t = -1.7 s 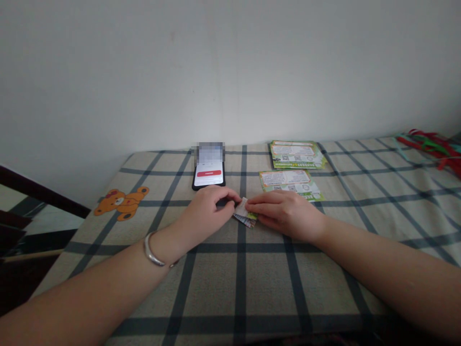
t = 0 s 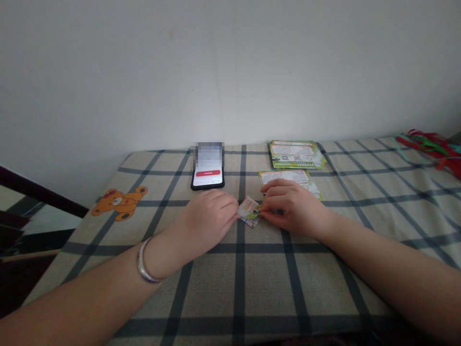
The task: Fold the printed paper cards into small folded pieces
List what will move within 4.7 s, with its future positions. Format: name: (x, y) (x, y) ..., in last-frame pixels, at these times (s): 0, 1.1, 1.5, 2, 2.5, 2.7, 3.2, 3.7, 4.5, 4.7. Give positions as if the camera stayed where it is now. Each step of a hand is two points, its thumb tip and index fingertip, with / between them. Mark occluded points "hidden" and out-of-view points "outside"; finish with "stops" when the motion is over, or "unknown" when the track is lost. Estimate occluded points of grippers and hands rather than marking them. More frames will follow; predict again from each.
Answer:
left hand: (238, 214)/(235, 216) (239, 207)/(233, 212) (238, 208)/(236, 206) (241, 210)/(243, 209) (240, 213)/(244, 211) (238, 213)/(243, 211) (238, 215)/(243, 216) stops
right hand: (260, 213)/(264, 215) (259, 209)/(251, 207) (259, 208)/(251, 208) (257, 210)/(256, 211) (255, 215)/(253, 216) (258, 215)/(251, 215) (257, 217)/(253, 216) stops

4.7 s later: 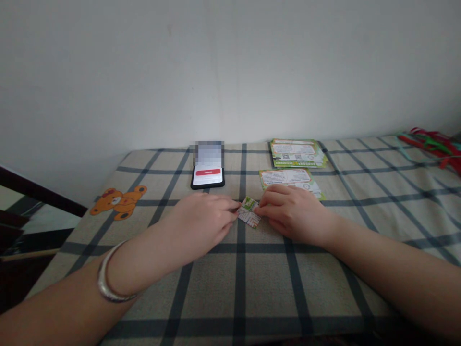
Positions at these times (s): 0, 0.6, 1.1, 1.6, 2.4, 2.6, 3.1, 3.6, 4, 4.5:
left hand: (234, 220)/(242, 215) (232, 219)/(240, 218) (234, 219)/(241, 217) (232, 218)/(236, 221) (239, 215)/(238, 213) (237, 213)/(236, 213) (237, 213)/(245, 201) (240, 218)/(243, 203) (241, 212)/(240, 209) (239, 203)/(239, 207)
right hand: (266, 215)/(257, 215) (274, 213)/(260, 216) (269, 213)/(263, 216) (273, 211)/(267, 215) (274, 205)/(264, 210) (271, 207)/(263, 209) (261, 208)/(256, 204) (259, 211)/(255, 208) (261, 211)/(260, 211) (264, 207)/(258, 206)

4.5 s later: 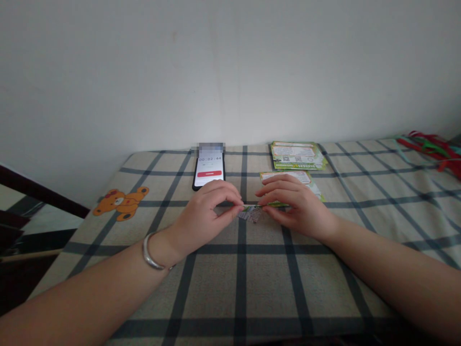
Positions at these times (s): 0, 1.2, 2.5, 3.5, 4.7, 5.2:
left hand: (242, 205)/(241, 208) (243, 221)/(248, 218) (241, 217)/(244, 214) (244, 219)/(242, 216) (239, 209)/(233, 216) (240, 209)/(233, 216)
right hand: (265, 208)/(259, 207) (264, 221)/(258, 220) (263, 217)/(256, 205) (263, 218)/(260, 215) (263, 209)/(262, 207) (259, 209)/(263, 213)

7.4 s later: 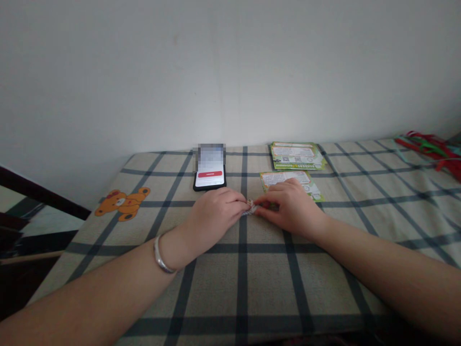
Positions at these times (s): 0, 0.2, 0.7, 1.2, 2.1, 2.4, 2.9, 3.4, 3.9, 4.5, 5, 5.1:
left hand: (246, 211)/(250, 211) (245, 212)/(251, 211) (245, 212)/(250, 211) (243, 215)/(250, 213) (240, 220)/(252, 214) (239, 219)/(252, 214) (234, 219)/(245, 216) (236, 218)/(243, 217) (242, 214)/(245, 212) (245, 210)/(247, 207) (244, 204)/(250, 201) (244, 203)/(247, 198)
right hand: (256, 210)/(256, 207) (256, 210)/(254, 208) (257, 210)/(255, 208) (259, 211)/(257, 212) (264, 218)/(260, 217) (270, 216)/(260, 218) (273, 216)/(264, 217) (274, 215)/(266, 218) (264, 210)/(261, 209) (262, 208)/(263, 209) (263, 211)/(259, 210) (260, 212)/(257, 211)

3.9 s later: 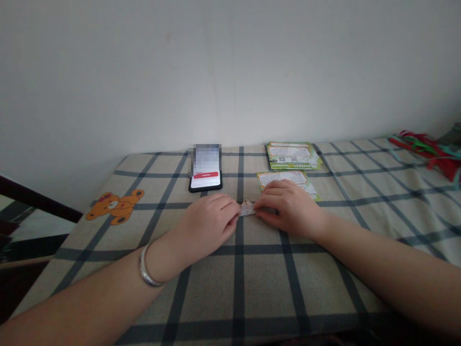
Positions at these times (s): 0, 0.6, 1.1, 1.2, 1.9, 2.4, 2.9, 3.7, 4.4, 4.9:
small folded printed paper: (247, 209) (246, 207) (245, 208) (245, 210) (246, 212) (244, 212) (244, 209) (244, 216) (243, 219) (241, 220)
left hand: (236, 217)/(239, 215) (239, 213)/(241, 209) (238, 207)/(244, 203) (237, 205)/(241, 201) (244, 208)/(248, 201) (246, 210)/(248, 205) (241, 210)/(247, 199) (239, 217)/(247, 213) (238, 218)/(247, 221) (235, 219)/(244, 220)
right hand: (258, 212)/(256, 211) (257, 210)/(258, 211) (257, 214)/(253, 213) (254, 214)/(252, 214) (250, 213)/(250, 210) (246, 218)/(248, 211) (251, 210)/(247, 207) (253, 211)/(247, 213) (253, 220)/(249, 219) (252, 228)/(244, 227)

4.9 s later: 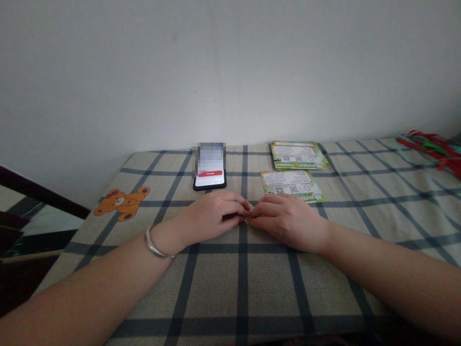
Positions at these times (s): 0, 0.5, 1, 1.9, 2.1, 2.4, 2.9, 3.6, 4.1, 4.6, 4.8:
small folded printed paper: (247, 217) (246, 212) (246, 209) (250, 211) (252, 207) (248, 204) (247, 203) (248, 208) stops
left hand: (242, 217)/(250, 218) (245, 215)/(247, 203) (245, 212)/(244, 208) (249, 212)/(245, 219) (249, 211)/(247, 210) (248, 210)/(246, 207) (248, 208)/(244, 210) (250, 212)/(244, 216) (247, 209)/(244, 214) (249, 208)/(245, 212) (246, 206)/(243, 214)
right hand: (258, 226)/(250, 224) (261, 213)/(254, 214) (254, 209)/(253, 211) (257, 212)/(256, 214) (258, 209)/(258, 210) (256, 204)/(258, 207) (256, 203)/(258, 206) (255, 208)/(260, 213) (256, 210)/(256, 212) stops

